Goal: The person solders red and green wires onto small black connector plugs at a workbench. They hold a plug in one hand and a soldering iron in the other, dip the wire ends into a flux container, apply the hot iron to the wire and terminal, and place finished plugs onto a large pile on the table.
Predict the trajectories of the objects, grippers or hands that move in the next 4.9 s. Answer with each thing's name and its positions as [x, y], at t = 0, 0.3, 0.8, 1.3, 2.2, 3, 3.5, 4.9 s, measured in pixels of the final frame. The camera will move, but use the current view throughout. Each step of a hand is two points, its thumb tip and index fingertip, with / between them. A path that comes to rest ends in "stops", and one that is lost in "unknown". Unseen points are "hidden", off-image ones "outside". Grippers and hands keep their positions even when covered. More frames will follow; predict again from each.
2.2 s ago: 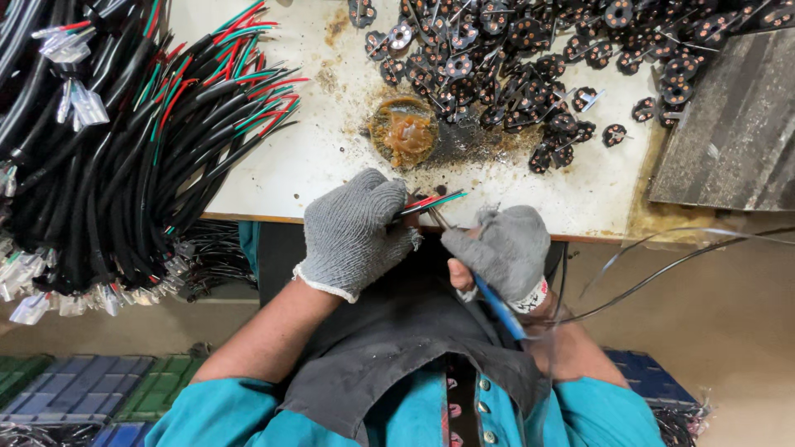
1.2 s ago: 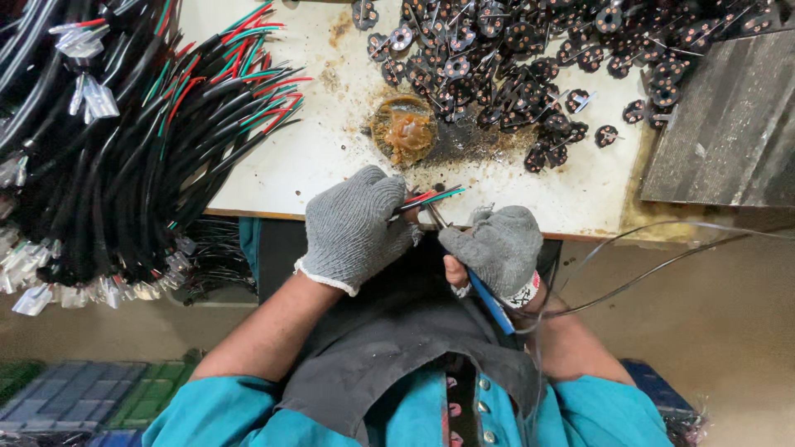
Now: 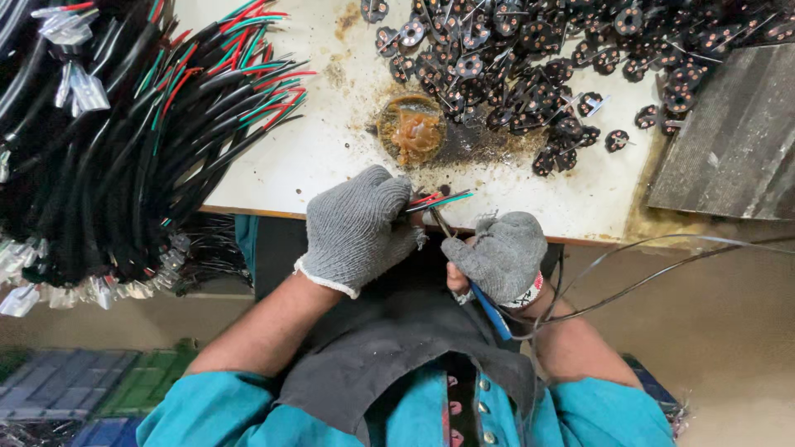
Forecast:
blue-handled soldering iron: [475, 286] [477, 285] [482, 285] [520, 284] [461, 253] [515, 231] [505, 257] [505, 233]
black cable with red and green wires: [416, 207] [418, 206] [417, 206] [415, 203] [404, 201] [411, 211] [379, 224] [330, 124]
round black connector plug: hidden hidden hidden hidden hidden hidden [401, 185] [340, 86]
left hand: [420, 220]/[400, 204] [419, 220]/[401, 205] [422, 218]/[400, 205] [419, 211]/[399, 204] [405, 215]/[401, 189] [429, 238]/[420, 225] [401, 233]/[385, 233] [354, 144]/[337, 146]
right hand: [451, 262]/[445, 258] [450, 260]/[452, 266] [455, 258]/[452, 247] [487, 269]/[481, 262] [458, 231]/[434, 212] [451, 224]/[469, 214] [443, 244]/[447, 238] [454, 204]/[481, 201]

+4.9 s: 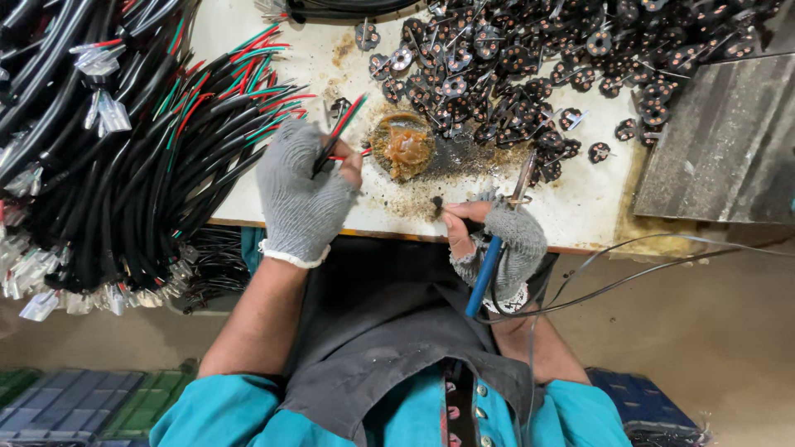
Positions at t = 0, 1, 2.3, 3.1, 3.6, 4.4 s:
blue-handled soldering iron: [497, 242] [457, 241] [469, 253] [465, 287] [456, 289] [467, 284]
black cable with red and green wires: [330, 144] [386, 205] [397, 211] [406, 212] stops
round black connector plug: [339, 109] [410, 213] stops
left hand: [353, 162]/[337, 164] [395, 225]/[381, 215] [398, 221]/[388, 210] [401, 225]/[391, 214] [402, 230]/[395, 212] [404, 228]/[397, 210]
right hand: [448, 216]/[473, 212] [417, 225]/[422, 203] [422, 242]/[436, 216] [435, 271]/[434, 251] [441, 277]/[428, 258] [442, 270]/[439, 253]

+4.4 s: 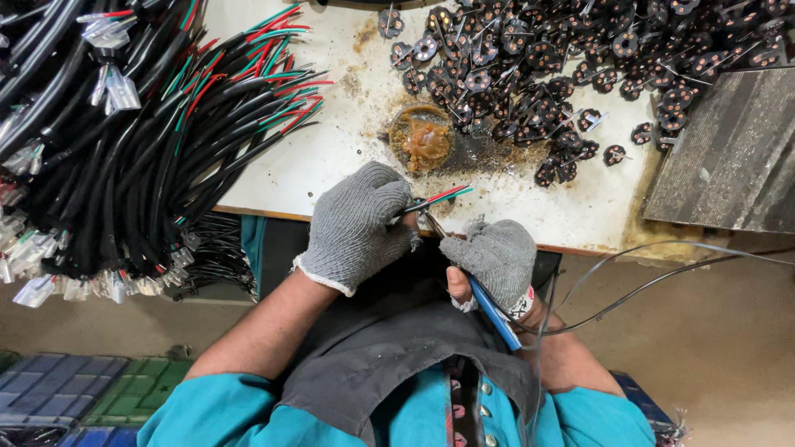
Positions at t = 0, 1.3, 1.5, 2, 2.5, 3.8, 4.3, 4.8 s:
blue-handled soldering iron: [472, 281] [471, 285] [505, 264] [534, 233] [542, 203] [514, 211] [480, 252] [473, 238]
round black connector plug: hidden hidden hidden hidden hidden [486, 180] [470, 189] [460, 189]
right hand: [447, 266]/[445, 248] [447, 263]/[445, 251] [476, 249]/[483, 229] [497, 205]/[501, 211] [510, 169]/[513, 159] [486, 194]/[489, 174] [464, 221]/[463, 218] [451, 209]/[456, 199]

